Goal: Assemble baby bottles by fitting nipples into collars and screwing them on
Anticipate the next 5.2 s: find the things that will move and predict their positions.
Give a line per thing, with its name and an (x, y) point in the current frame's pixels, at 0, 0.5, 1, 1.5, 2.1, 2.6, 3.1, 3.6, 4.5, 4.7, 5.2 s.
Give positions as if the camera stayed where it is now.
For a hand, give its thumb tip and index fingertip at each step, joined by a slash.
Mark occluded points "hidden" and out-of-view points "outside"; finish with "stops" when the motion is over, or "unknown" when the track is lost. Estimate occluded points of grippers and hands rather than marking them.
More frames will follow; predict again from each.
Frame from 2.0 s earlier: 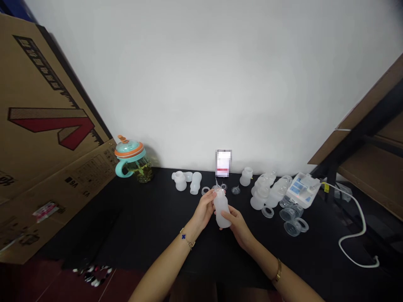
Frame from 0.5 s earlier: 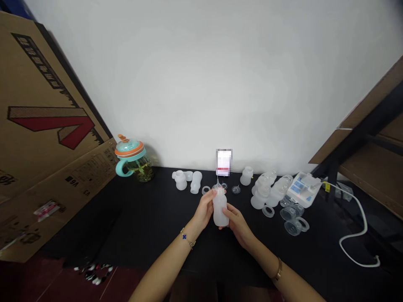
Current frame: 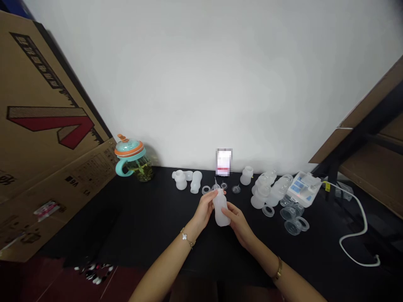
frosted baby bottle with thin spout: (221, 208) (221, 208) (220, 206) (220, 208) (223, 207) (225, 206) (214, 198) (215, 199) (215, 198) (215, 199) (218, 201)
left hand: (217, 190)/(224, 191) (217, 189)/(224, 190) (214, 187)/(223, 190) (216, 188)/(222, 191) (221, 194)/(224, 190) (226, 198)/(228, 194) (211, 186)/(214, 185) (211, 186)/(215, 188) (215, 186)/(219, 186) stops
right hand: (222, 207)/(218, 203) (222, 207)/(218, 202) (225, 205)/(217, 200) (225, 206)/(218, 202) (223, 208)/(219, 201) (222, 207)/(221, 198) (243, 201)/(239, 200) (234, 199)/(230, 198) (226, 204)/(224, 192) (224, 207)/(221, 193) (226, 203)/(222, 190)

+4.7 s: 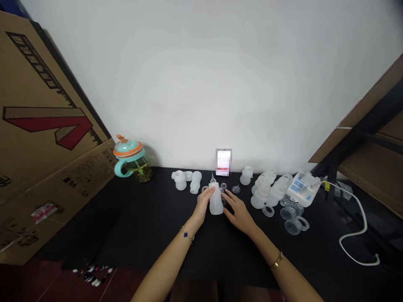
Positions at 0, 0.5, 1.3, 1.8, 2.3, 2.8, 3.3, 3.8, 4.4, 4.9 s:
clear plastic bottle cap: (224, 200) (225, 198) (229, 197) (232, 194) (233, 193) stops
left hand: (215, 187)/(219, 186) (216, 188)/(221, 189) (217, 188)/(222, 189) (219, 190)/(226, 192) (214, 186)/(223, 190) (223, 196)/(222, 191) (217, 189)/(226, 193) stops
right hand: (224, 207)/(220, 193) (226, 204)/(222, 190) (229, 198)/(230, 191) (232, 196)/(234, 188) (234, 195)/(234, 190) (239, 192)/(234, 194) (240, 192)/(231, 190) (236, 197)/(236, 191) (239, 192)/(234, 192) (234, 200)/(236, 192)

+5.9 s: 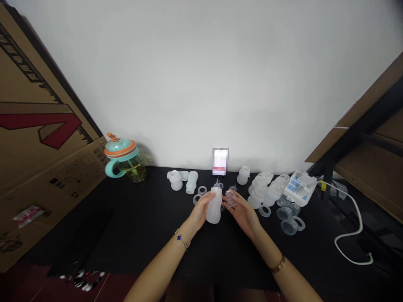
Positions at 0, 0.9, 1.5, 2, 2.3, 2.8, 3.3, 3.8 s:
frosted baby bottle with thin spout: (214, 206) (216, 209) (218, 222) (217, 217) stops
left hand: (216, 193)/(220, 193) (220, 198)/(222, 196) (226, 203)/(231, 214) (221, 196)/(229, 207) (222, 197)/(229, 207) stops
right hand: (234, 197)/(232, 190) (237, 192)/(235, 186) (239, 191)/(236, 191) (238, 192)/(236, 191) (236, 193)/(233, 191) stops

